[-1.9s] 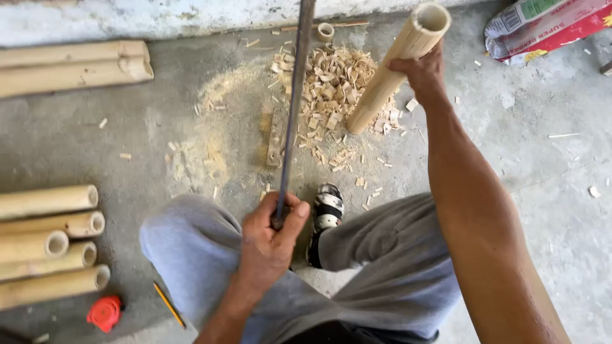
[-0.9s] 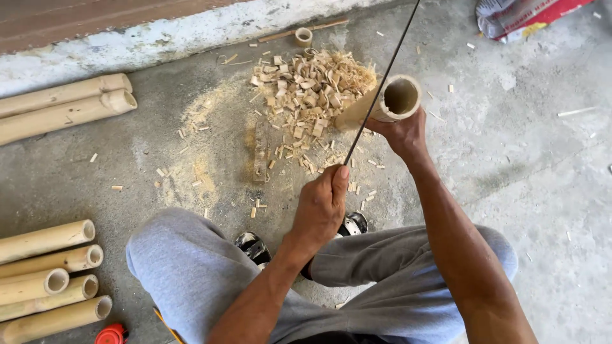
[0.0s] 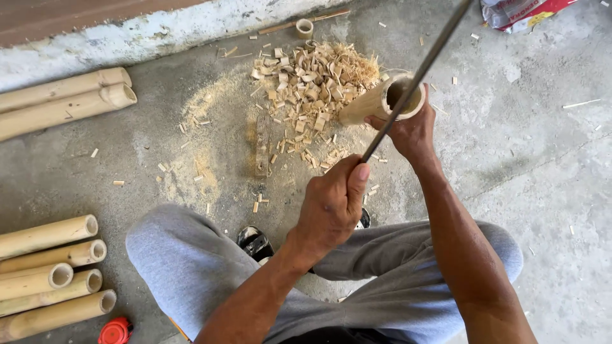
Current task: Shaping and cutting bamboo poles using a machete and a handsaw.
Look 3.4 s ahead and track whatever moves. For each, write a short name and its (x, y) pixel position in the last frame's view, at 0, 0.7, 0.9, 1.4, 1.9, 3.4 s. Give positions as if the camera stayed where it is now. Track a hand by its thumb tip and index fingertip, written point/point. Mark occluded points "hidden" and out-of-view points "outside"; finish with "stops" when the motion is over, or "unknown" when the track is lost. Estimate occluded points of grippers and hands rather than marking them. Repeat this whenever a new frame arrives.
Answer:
machete: (394, 115) (387, 112) (366, 119) (386, 112) (373, 113) (379, 120)
left hand: (365, 168)/(365, 166) (361, 166)/(362, 165) (347, 161)/(344, 172) (358, 167)/(358, 169) (349, 160)/(351, 180) (356, 167)/(358, 171)
right hand: (367, 118)/(399, 86) (362, 124)/(391, 96) (363, 121)/(392, 91) (367, 123)/(397, 91) stops

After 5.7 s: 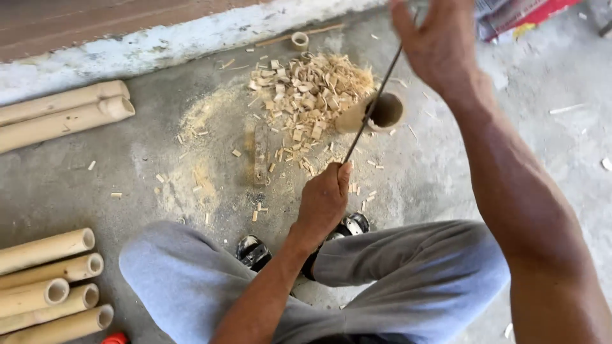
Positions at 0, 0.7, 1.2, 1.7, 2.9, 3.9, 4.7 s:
machete: (364, 124) (362, 126) (367, 135) (378, 160) (370, 143) (376, 157) (400, 126)
hollow bamboo tube: (369, 115) (398, 120) (399, 118) (397, 120) (400, 117) (394, 119) (382, 125)
left hand: (350, 171)/(345, 182) (354, 173)/(364, 185) (358, 186)/(367, 201) (361, 190)/(364, 208) (356, 189)/(361, 208) (365, 193)/(366, 213) (370, 170)/(365, 182)

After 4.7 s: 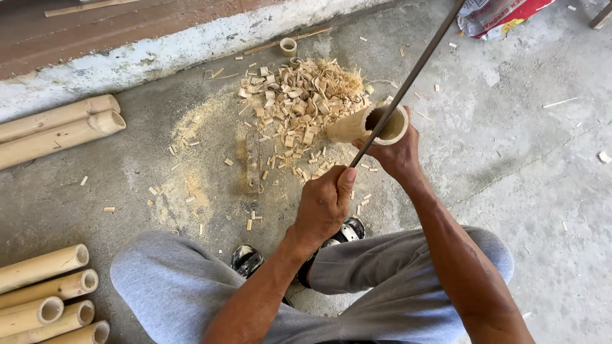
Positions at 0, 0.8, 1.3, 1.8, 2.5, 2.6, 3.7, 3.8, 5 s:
machete: (380, 126) (370, 127) (372, 129) (369, 133) (358, 138) (358, 140) (361, 158) (367, 164) (368, 141)
hollow bamboo tube: (366, 126) (363, 127) (363, 129) (362, 130) (352, 132) (351, 133) (374, 132) (375, 133) (365, 132)
left hand: (352, 172)/(350, 184) (348, 172)/(345, 185) (348, 175)/(346, 190) (346, 176)/(342, 194) (338, 180)/(335, 198) (337, 181)/(333, 200) (340, 193)/(358, 221) (345, 194)/(359, 224) (349, 177)/(345, 195)
right hand: (353, 144)/(377, 114) (351, 146)/(372, 117) (351, 146)/(373, 117) (350, 147)/(371, 118) (417, 17)/outside (369, 21)/outside (373, 148)/(392, 117) (374, 147)/(390, 120) (353, 149)/(377, 116)

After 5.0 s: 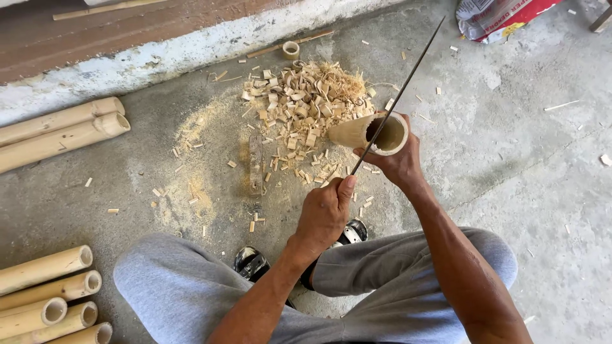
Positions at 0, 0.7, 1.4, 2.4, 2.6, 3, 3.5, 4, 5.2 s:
machete: (370, 143) (353, 173) (314, 185) (316, 175) (342, 185) (328, 173) (335, 173) (351, 181) (312, 173)
hollow bamboo tube: (367, 134) (357, 157) (347, 175) (365, 155) (361, 151) (364, 146) (375, 138) (375, 137) (374, 111)
left hand: (351, 179)/(347, 197) (327, 213)/(326, 239) (295, 223)/(318, 242) (298, 210)/(323, 234) (315, 215)/(330, 246) (308, 210)/(327, 236) (315, 206)/(332, 233) (325, 210)/(338, 240) (295, 219)/(312, 228)
right hand: (354, 151)/(379, 118) (344, 176)/(372, 143) (336, 197)/(357, 165) (354, 173)/(378, 140) (354, 172)/(378, 140) (356, 166)/(379, 134) (370, 152)/(388, 128) (370, 150)/(385, 127) (372, 125)/(396, 86)

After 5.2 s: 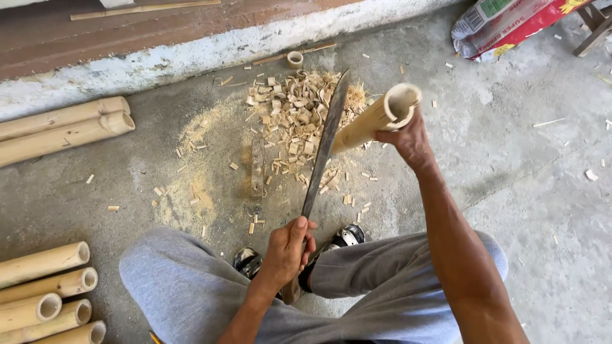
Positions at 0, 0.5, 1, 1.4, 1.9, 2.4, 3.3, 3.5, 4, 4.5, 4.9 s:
machete: (317, 177) (332, 172) (367, 153) (366, 154) (364, 149) (362, 152) (364, 156) (378, 151) (368, 150) (369, 152) (374, 149)
hollow bamboo tube: (375, 120) (364, 128) (366, 137) stops
left hand: (300, 220)/(315, 230) (318, 208)/(321, 229) (346, 193)/(344, 207) (347, 195)/(347, 207) (347, 185)/(345, 205) (345, 187)/(341, 204) (347, 191)/(343, 206) (357, 191)/(353, 201) (348, 186)/(350, 206) (353, 187)/(348, 200) (355, 188)/(351, 198)
right hand: (374, 133)/(395, 98) (359, 138)/(385, 103) (363, 151)/(388, 116) (358, 153)/(385, 123) stops

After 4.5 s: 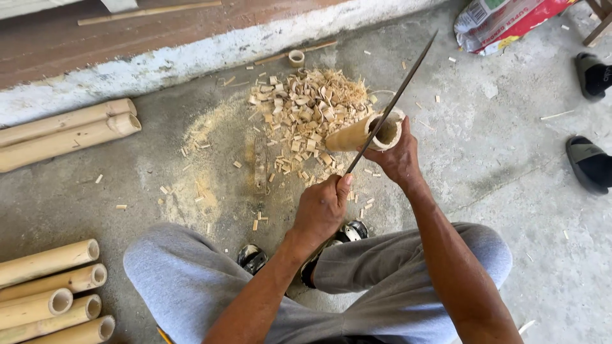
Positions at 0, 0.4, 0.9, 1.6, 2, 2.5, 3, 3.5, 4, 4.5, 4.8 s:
machete: (366, 144) (370, 141) (370, 142) (364, 143) (363, 141) (365, 142) (357, 142) (359, 150) (343, 144) (365, 148) (373, 146)
left hand: (349, 179)/(345, 193) (350, 180)/(348, 191) (349, 177)/(345, 192) (346, 179)/(343, 193) (345, 178)/(344, 192) (347, 176)/(343, 192) (342, 177)/(334, 193) (343, 184)/(338, 196) (332, 178)/(332, 192) (347, 182)/(343, 194) (353, 183)/(351, 194)
right hand: (359, 148)/(385, 119) (359, 149)/(386, 118) (358, 149)/(387, 117) (361, 151)/(382, 117) (362, 152)/(382, 119) (369, 153)/(386, 120) outside (421, 70)/(427, 46) (364, 147)/(389, 112) (363, 153)/(389, 119) (361, 155)/(387, 123)

